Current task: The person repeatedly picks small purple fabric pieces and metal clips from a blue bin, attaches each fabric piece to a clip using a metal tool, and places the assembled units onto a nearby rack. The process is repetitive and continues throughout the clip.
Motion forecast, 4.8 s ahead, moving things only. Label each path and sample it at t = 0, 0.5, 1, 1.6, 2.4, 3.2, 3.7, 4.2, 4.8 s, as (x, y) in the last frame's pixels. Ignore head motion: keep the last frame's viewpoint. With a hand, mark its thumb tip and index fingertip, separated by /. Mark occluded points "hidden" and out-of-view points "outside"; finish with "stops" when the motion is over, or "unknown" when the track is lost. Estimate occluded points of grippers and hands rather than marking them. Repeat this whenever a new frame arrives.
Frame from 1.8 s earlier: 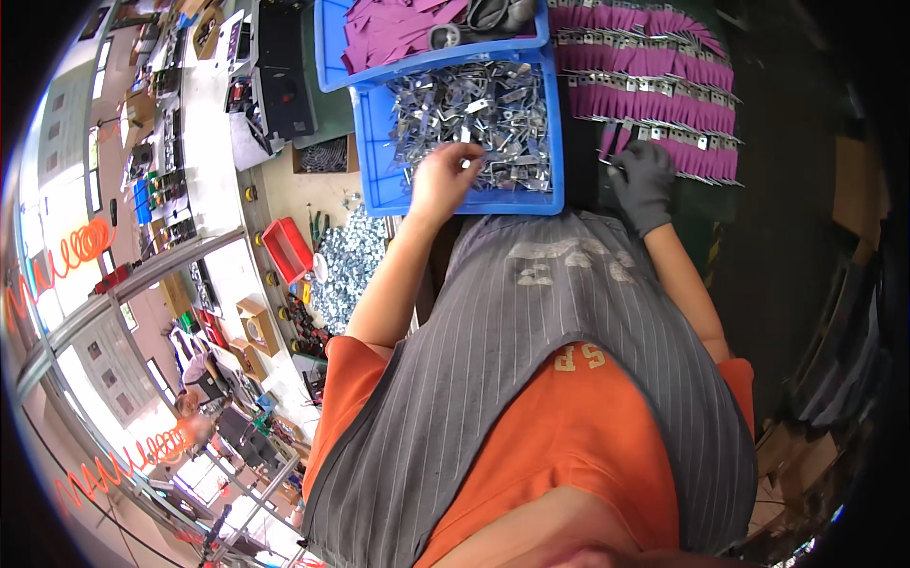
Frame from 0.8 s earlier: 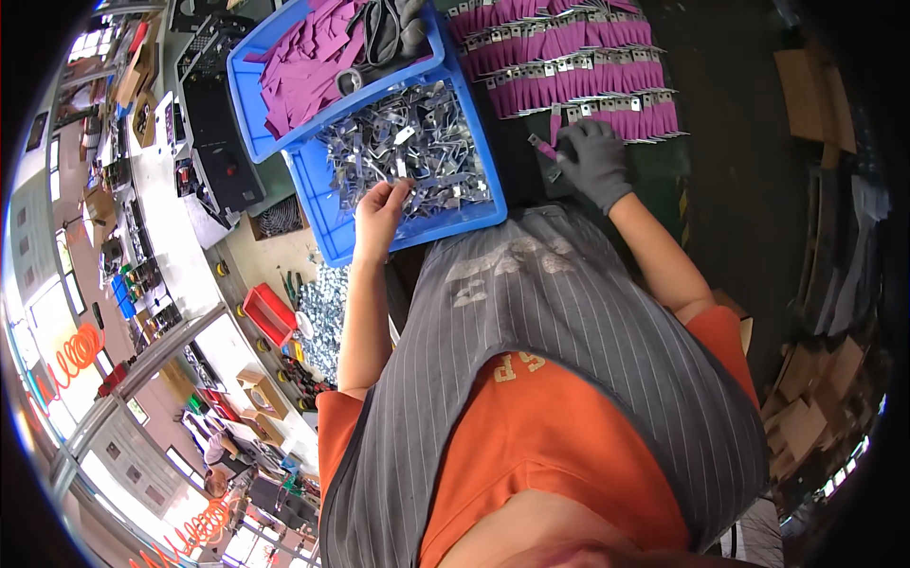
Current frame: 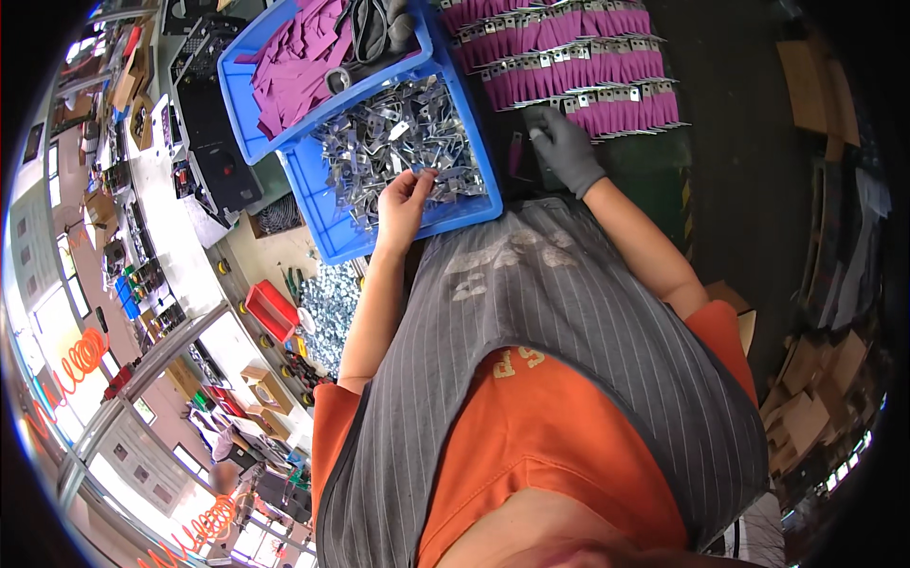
metal clip with purple sleeve: (515, 152) (515, 152) (515, 152) (511, 153) (540, 127) stops
metal clip with purple sleeve: (542, 125) (559, 123) (563, 125) (563, 125) hidden hidden hidden hidden hidden
bent metal clip: hidden hidden hidden hidden (460, 187) (464, 182) (460, 180) (477, 157) (492, 170)
purple fabric sleeve: hidden hidden hidden hidden hidden (303, 76) (410, 144) (441, 152) (458, 165)
left hand: (428, 174)/(434, 174) (430, 174)/(435, 176) (430, 173)/(433, 180) (436, 172)/(437, 182) (451, 163)/(457, 163) (309, 71)/(305, 69) (408, 153)/(401, 150) (436, 161)/(426, 164) (457, 178)/(449, 170)
right hand: (533, 134)/(531, 112) (565, 161)/(553, 144) (528, 182)/(528, 165) (523, 182)/(527, 161) (482, 180)/(465, 167) (481, 177)/(463, 171) (485, 178)/(468, 171) (545, 150)/(522, 131) (548, 138)/(526, 128)

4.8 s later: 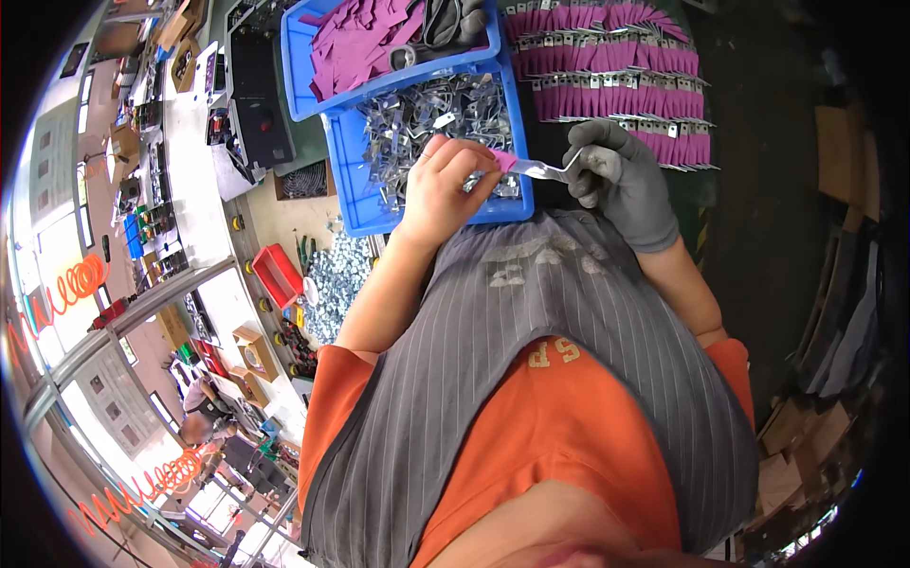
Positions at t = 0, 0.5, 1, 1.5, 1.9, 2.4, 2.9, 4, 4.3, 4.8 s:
bent metal clip: (536, 169) (529, 210) (530, 214) (556, 149) (571, 151) hidden hidden hidden hidden hidden
purple fabric sleeve: (502, 159) (508, 208) (522, 210) (556, 152) (571, 152) hidden hidden hidden hidden hidden
bent metal clip: hidden hidden hidden hidden hidden hidden hidden (462, 171) (488, 166) (498, 172)
purple fabric sleeve: hidden hidden hidden hidden hidden hidden hidden (363, 48) (426, 117) (471, 161)
left hand: (498, 172)/(493, 162) (517, 223)/(522, 205) (523, 222)/(529, 208) (474, 178)/(474, 166) (427, 178)/(423, 169) (451, 189)/(455, 180) (426, 171)/(425, 169) (371, 42)/(369, 39) (419, 112)/(425, 113) (471, 165)/(457, 162)
right hand: (592, 150)/(574, 136) (567, 192)/(550, 179) (560, 204)/(549, 193) (581, 186)/(582, 173) (585, 185)/(582, 168) (582, 162)/(585, 145) (507, 174)/(494, 142) (503, 194)/(491, 186) (537, 188)/(521, 178) (557, 209)/(540, 197)

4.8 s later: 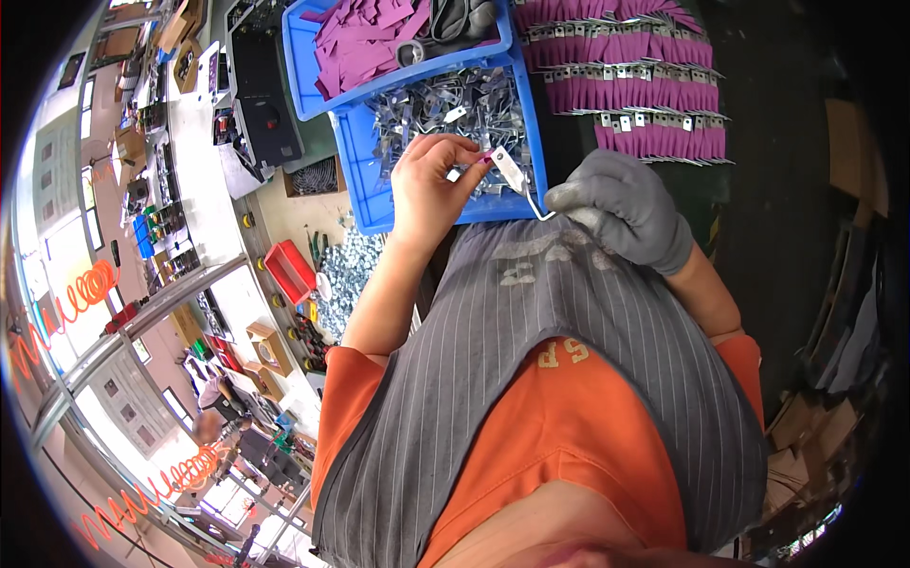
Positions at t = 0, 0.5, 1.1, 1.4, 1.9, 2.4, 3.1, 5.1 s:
bent metal clip: (513, 175) (522, 177) (530, 211) (519, 215) (586, 138) hidden hidden hidden
purple fabric sleeve: (485, 160) (495, 161) (502, 208) (508, 213) (586, 141) hidden hidden hidden
purple fabric sleeve: hidden hidden hidden hidden hidden hidden (357, 53) (545, 134)
left hand: (485, 164)/(470, 162) (496, 167)/(477, 164) (514, 223)/(517, 201) (516, 231)/(523, 206) (507, 190)/(508, 160) (355, 68)/(353, 63) (359, 52)/(359, 45) (442, 165)/(435, 147)
right hand: (574, 213)/(557, 201) (584, 217)/(566, 210) (576, 196)/(556, 188) (546, 201)/(534, 185) (598, 169)/(603, 154) (584, 164)/(590, 149) (496, 159)/(488, 149) (577, 161)/(573, 148)

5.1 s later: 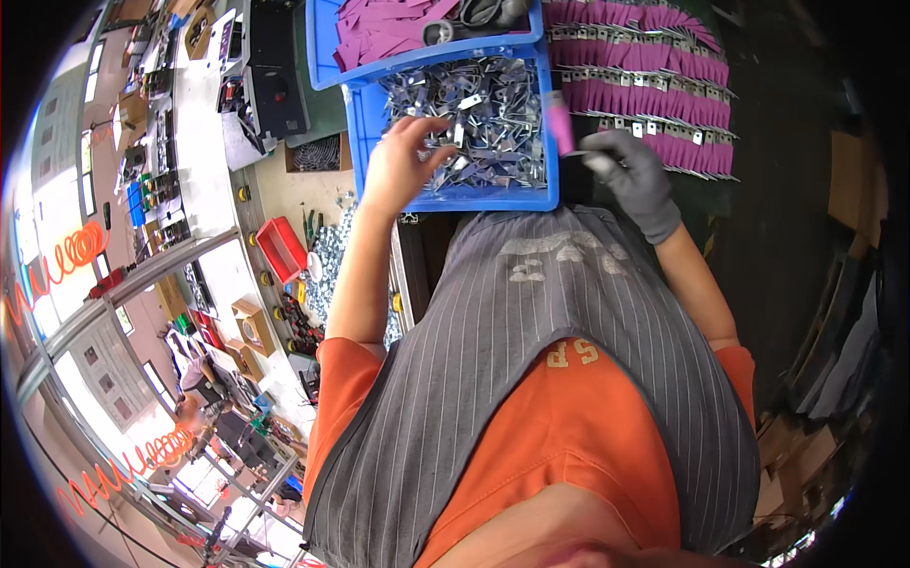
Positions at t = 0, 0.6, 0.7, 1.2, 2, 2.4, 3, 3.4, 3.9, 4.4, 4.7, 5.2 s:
bent metal clip: (560, 125) (597, 139) hidden hidden hidden hidden hidden hidden hidden hidden hidden hidden
purple fabric sleeve: (562, 129) (597, 143) hidden hidden hidden hidden hidden hidden hidden hidden hidden hidden
bent metal clip: hidden hidden hidden (504, 175) (503, 168) (525, 159) (539, 185) (532, 195) (583, 136) (579, 138) hidden hidden
purple fabric sleeve: hidden hidden hidden hidden (385, 21) (482, 136) (505, 163) (520, 193) (583, 138) (579, 139) hidden hidden
left hand: (453, 150)/(447, 131) (430, 163)/(430, 167) (445, 161)/(439, 160) (406, 73)/(407, 67) (379, 25)/(388, 31) (481, 146)/(474, 137) (514, 177)/(512, 156) (528, 208)/(530, 189) (438, 170)/(435, 158) (471, 169)/(463, 162) (413, 113)/(415, 121) (395, 60)/(393, 59)
right hand: (591, 158)/(587, 146) (594, 151)/(597, 131) (573, 156)/(567, 133) (534, 180)/(519, 168) (536, 176)/(520, 165) (583, 193)/(562, 180) (608, 215)/(578, 211) (565, 180)/(547, 163) (596, 163)/(599, 154) (586, 160)/(591, 145) (545, 161)/(543, 131) (525, 162)/(517, 164)

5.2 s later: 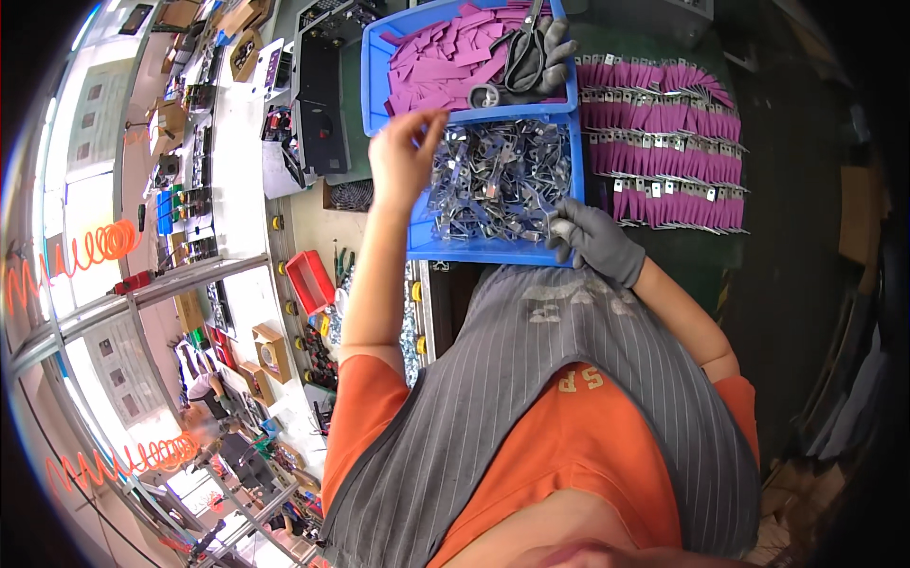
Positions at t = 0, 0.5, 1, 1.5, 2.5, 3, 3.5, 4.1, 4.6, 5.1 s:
bent metal clip: (552, 223) (550, 221) (527, 217) (560, 238) (567, 238) (557, 238) (552, 228) (601, 199) (606, 199) hidden
purple fabric sleeve: hidden (433, 101) (427, 101) (465, 154) (530, 211) (529, 202) (551, 226) (601, 202) (606, 201) hidden
left hand: (441, 118)/(439, 117) (430, 104)/(427, 97) (422, 106)/(416, 104) (468, 164)/(457, 164) (521, 216)/(511, 215) (513, 203)/(549, 190) (552, 235)/(575, 241) (468, 221)/(470, 209) (497, 200)/(495, 185) (480, 178)/(479, 173)
right hand: (554, 222)/(546, 223) (555, 230)/(548, 226) (564, 236)/(544, 226) (602, 236)/(588, 225) (635, 257)/(608, 247) (613, 279)/(607, 264) (596, 259)/(596, 242) (614, 228)/(614, 219) (602, 216)/(610, 205) (518, 201)/(512, 191)

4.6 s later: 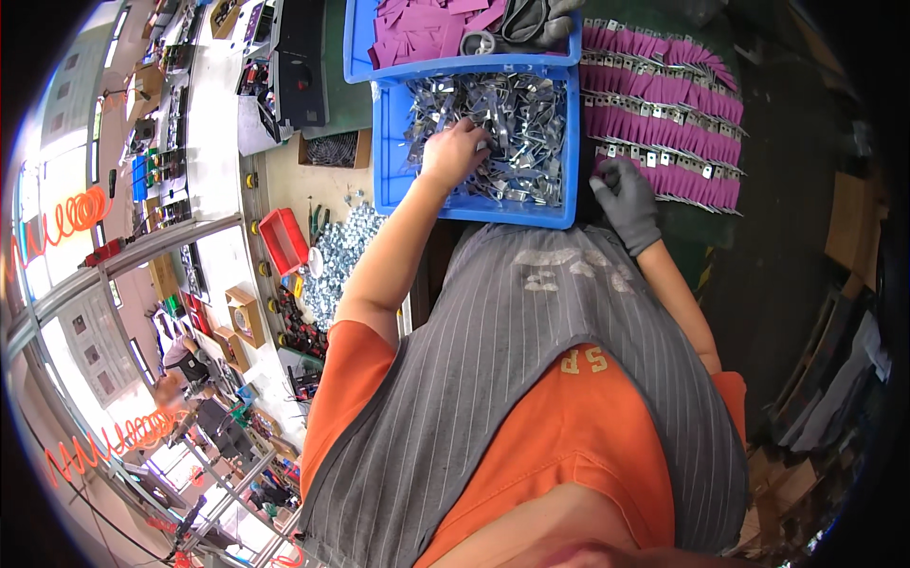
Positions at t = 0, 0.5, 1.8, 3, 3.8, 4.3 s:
bent metal clip: hidden hidden (520, 174) (568, 204) (595, 164) (597, 160)
purple fabric sleeve: hidden hidden (426, 31) (537, 199) (594, 167) (597, 163)
left hand: (485, 155)/(484, 140) (469, 131)/(468, 126) (416, 20)/(414, 20) (541, 207)/(548, 187) (522, 185)/(524, 161) (525, 204)/(531, 190)
right hand: (595, 181)/(604, 170) (508, 157)/(501, 147) (558, 193)/(530, 173) (611, 209)/(588, 199) (612, 205)/(616, 192) (583, 189)/(586, 169)

